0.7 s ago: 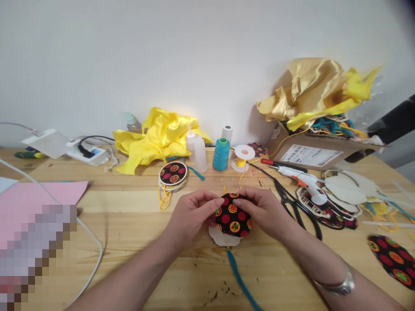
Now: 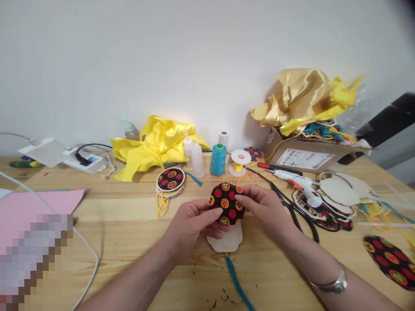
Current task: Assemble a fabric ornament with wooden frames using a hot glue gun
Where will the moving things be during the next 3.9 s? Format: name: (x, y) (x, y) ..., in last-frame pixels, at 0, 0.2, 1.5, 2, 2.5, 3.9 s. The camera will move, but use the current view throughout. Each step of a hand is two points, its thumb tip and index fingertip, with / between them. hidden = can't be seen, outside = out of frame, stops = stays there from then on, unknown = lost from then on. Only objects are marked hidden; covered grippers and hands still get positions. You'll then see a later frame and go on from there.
right hand: (233, 195)/(232, 197) (234, 195)/(232, 191) (229, 222)/(223, 219) (228, 219)/(225, 222) (227, 222)/(225, 230) (226, 215)/(227, 222)

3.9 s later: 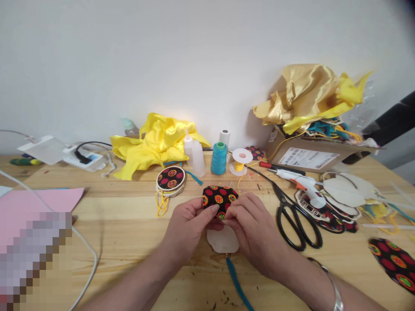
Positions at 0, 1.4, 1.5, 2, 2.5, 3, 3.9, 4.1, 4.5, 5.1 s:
black patterned fabric piece: (220, 202) (221, 202) (221, 202) (221, 204) (210, 195) (215, 199) (222, 205) (222, 206) (212, 194) (222, 199)
left hand: (223, 205)/(225, 204) (225, 210)/(227, 209) (225, 210)/(228, 210) (225, 212)/(227, 216) (212, 195)/(214, 196) (216, 201)/(221, 199) (228, 212)/(234, 209) (230, 213)/(235, 212) (212, 196)/(216, 197) (222, 208)/(228, 201)
right hand: (227, 215)/(227, 223) (229, 218)/(223, 219) (229, 220)/(224, 221) (228, 221)/(226, 227) (211, 270)/(211, 274) (212, 265)/(218, 269) (234, 228)/(226, 226) (233, 224)/(225, 224) (199, 308)/(211, 306) (232, 198)/(230, 184)

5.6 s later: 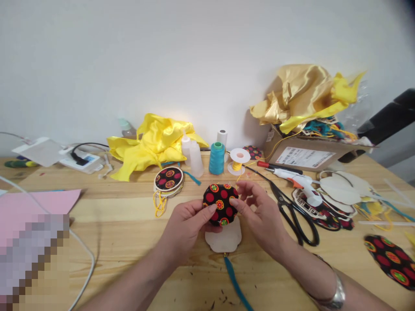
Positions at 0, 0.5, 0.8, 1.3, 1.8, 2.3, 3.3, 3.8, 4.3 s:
black patterned fabric piece: (220, 205) (219, 203) (217, 201) (217, 202) (217, 201) (215, 202) (215, 207) (211, 271) (215, 274)
left hand: (221, 205)/(225, 209) (219, 205)/(223, 206) (219, 204)/(223, 200) (218, 203)/(223, 199) (220, 205)/(224, 197) (216, 201)/(222, 197) (213, 203)/(220, 197) (213, 290)/(219, 295) (217, 302)/(225, 288)
right hand: (233, 198)/(234, 189) (208, 282)/(221, 280) (220, 232)/(218, 228) (210, 291)/(228, 282) (224, 221)/(221, 220) (218, 241)/(217, 246) (240, 180)/(242, 194) (190, 168)/(194, 161) (190, 161)/(196, 167)

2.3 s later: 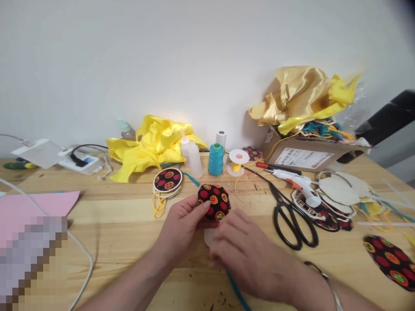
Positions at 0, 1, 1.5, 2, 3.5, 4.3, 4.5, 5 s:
black patterned fabric piece: (214, 203) (214, 208) (209, 272) (214, 276) (215, 205) (192, 183) (195, 184) (230, 276)
translucent glue bottle with green label: (195, 160) (195, 160) (192, 160) (192, 156) hidden (254, 199) stops
left hand: (215, 202)/(221, 198) (211, 204)/(218, 198) (211, 292)/(218, 297) (215, 304)/(224, 290) (210, 204)/(217, 196) (190, 185)/(191, 182) (191, 186)/(193, 181) (223, 261)/(235, 281)
right hand: (217, 242)/(216, 247) (239, 181)/(241, 195) (189, 169)/(194, 162) (189, 162)/(195, 168) unknown

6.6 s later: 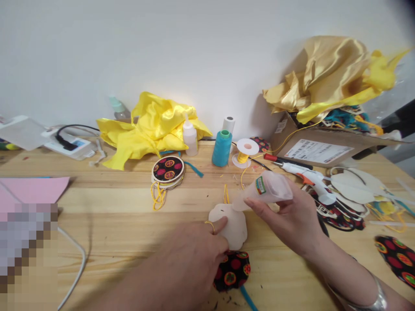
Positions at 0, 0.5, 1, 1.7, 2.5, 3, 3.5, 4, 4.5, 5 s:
black patterned fabric piece: (231, 270) (231, 269) (238, 267) (250, 273) (243, 270) (244, 271) (243, 271) (244, 271) (203, 234) (187, 183)
translucent glue bottle with green label: (263, 190) (265, 193) (273, 187) (243, 200) (241, 201) (243, 198) (244, 195) (242, 197) (244, 203) (245, 210)
left hand: (226, 248)/(230, 267) (223, 250)/(223, 270) (225, 254)/(230, 274) (230, 275)/(244, 268) (228, 270)/(240, 267) (227, 271)/(241, 267) (227, 271)/(240, 267) (229, 272)/(241, 266) (196, 241)/(200, 230) (187, 188)/(182, 196)
right hand: (249, 199)/(257, 194) (251, 202)/(260, 200) (254, 194)/(266, 189) (228, 209)/(238, 201) (224, 211)/(235, 203) (227, 207)/(239, 200) (228, 203)/(239, 196) (227, 205)/(238, 198) (227, 219)/(236, 211) (224, 223)/(238, 214)

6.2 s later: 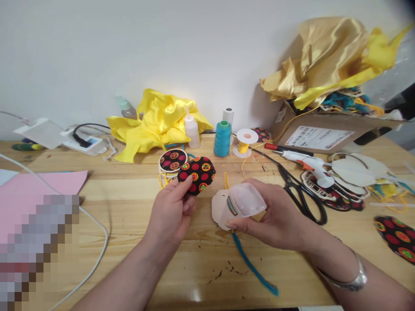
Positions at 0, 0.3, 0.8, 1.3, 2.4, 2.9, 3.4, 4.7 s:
black patterned fabric piece: (196, 175) (197, 175) (197, 176) (198, 177) (203, 180) stops
translucent glue bottle with green label: (242, 203) (247, 201) (248, 199) (250, 195) (257, 207) (266, 204) (273, 194) (272, 195)
left hand: (197, 177)/(188, 186) (198, 177)/(187, 186) (198, 177)/(189, 186) (200, 177)/(191, 186) (205, 180)/(197, 187) stops
right hand: (228, 224)/(237, 209) (235, 223)/(245, 210) (237, 220)/(246, 209) (240, 217)/(248, 204) (240, 228)/(250, 211) (252, 221)/(266, 208) (258, 208)/(267, 197) (257, 209)/(268, 199)

